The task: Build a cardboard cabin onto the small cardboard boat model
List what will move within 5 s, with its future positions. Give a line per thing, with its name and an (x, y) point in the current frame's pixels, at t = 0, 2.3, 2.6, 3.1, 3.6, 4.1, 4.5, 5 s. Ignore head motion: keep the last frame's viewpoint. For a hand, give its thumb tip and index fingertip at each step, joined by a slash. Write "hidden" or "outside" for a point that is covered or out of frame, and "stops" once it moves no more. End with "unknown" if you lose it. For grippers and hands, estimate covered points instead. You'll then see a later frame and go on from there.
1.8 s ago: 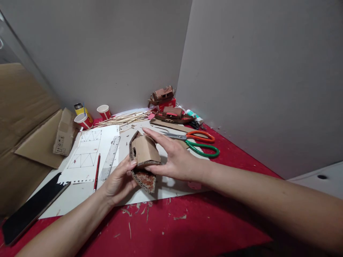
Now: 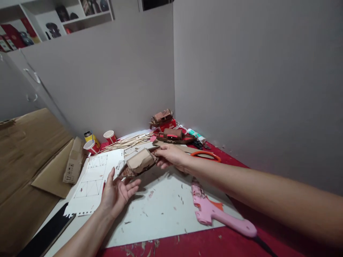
small cardboard boat with plain tan cabin: (140, 163) (145, 165) (145, 165) (138, 166) (136, 168) (136, 167) (127, 191) (123, 177)
right hand: (151, 153)/(151, 156) (208, 157)/(196, 146) (163, 167)/(151, 147) (145, 175)/(131, 155) (142, 177)/(132, 160) (143, 176)/(131, 161) (138, 195)/(117, 181) (128, 189)/(117, 151)

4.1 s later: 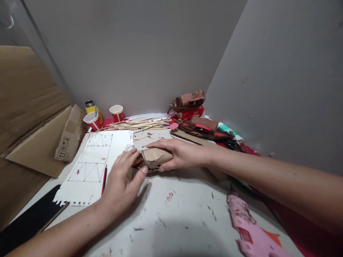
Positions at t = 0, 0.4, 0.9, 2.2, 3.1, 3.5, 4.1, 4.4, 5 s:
small cardboard boat with plain tan cabin: (154, 159) (149, 199) (141, 174) (143, 178) (144, 180) (145, 179) (142, 176) (140, 173) (138, 174)
left hand: (144, 166)/(141, 150) (144, 158)/(164, 175) (134, 152)/(147, 154) (139, 160)/(146, 162) (142, 159)/(146, 156) (141, 159)/(146, 159) (138, 156)/(145, 155) (135, 153)/(145, 154) (134, 153)/(147, 157)
right hand: (160, 171)/(145, 148) (167, 209)/(134, 183) (149, 196)/(140, 134) (145, 191)/(141, 151) (147, 194)/(140, 154) (146, 193)/(139, 154) (136, 187)/(132, 145) (139, 191)/(135, 140) (143, 188)/(136, 141)

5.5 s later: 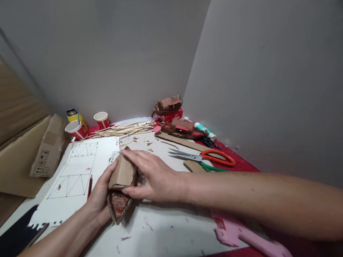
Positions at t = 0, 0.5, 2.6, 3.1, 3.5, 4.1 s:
small cardboard boat with plain tan cabin: (122, 183) (119, 184) (145, 167) (145, 167) (145, 167) (156, 161)
left hand: (121, 163)/(130, 161) (120, 162)/(135, 167) (108, 165)/(104, 148) (117, 216)/(111, 194) (134, 224)/(133, 206) (160, 173)/(159, 151)
right hand: (123, 193)/(118, 151) (132, 176)/(126, 138) unknown

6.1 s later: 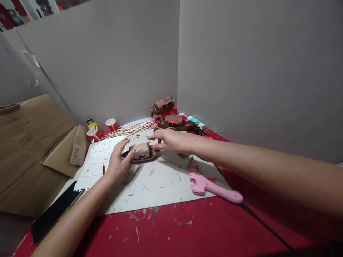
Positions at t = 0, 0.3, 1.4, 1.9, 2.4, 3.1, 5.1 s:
small cardboard boat with plain tan cabin: (141, 153) (146, 151) (149, 152) (148, 150) (152, 150) (151, 151) hidden
left hand: (133, 149)/(131, 141) (143, 151)/(146, 146) (145, 152)/(148, 147) (144, 151)/(147, 146) (145, 152)/(151, 145) (146, 152)/(151, 145) unknown

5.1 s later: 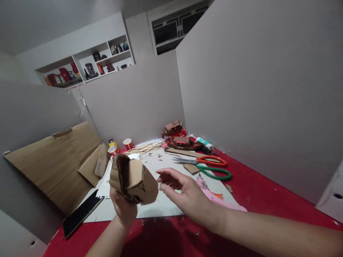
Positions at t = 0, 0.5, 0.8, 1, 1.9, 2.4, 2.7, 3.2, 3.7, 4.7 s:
small cardboard boat with plain tan cabin: hidden hidden (142, 193) (142, 183) (142, 182) (142, 181) (142, 181) (144, 182) stops
right hand: (161, 184)/(154, 174) (168, 205)/(160, 170) (155, 221)/(143, 184) (154, 203)/(145, 166) (147, 187)/(138, 160) (151, 179)/(145, 165) (151, 180)/(148, 179) (144, 190)/(143, 190) (144, 188)/(148, 193) (143, 185)/(146, 189)

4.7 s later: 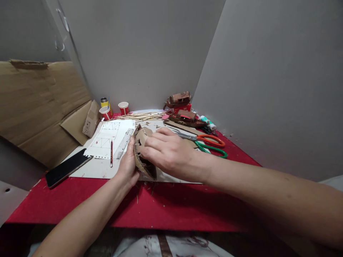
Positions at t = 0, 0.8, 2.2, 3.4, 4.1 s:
small cardboard boat with plain tan cabin: (143, 149) (144, 149) (139, 146) (146, 150) (149, 155)
left hand: (133, 136)/(145, 137) (133, 137)/(150, 141) (128, 136)/(144, 138) (136, 138)/(152, 138) (138, 139)/(149, 139)
right hand: (145, 151)/(146, 156) (148, 154)/(142, 123) (158, 138)/(154, 128) (153, 161)/(145, 121) (148, 163)/(144, 120)

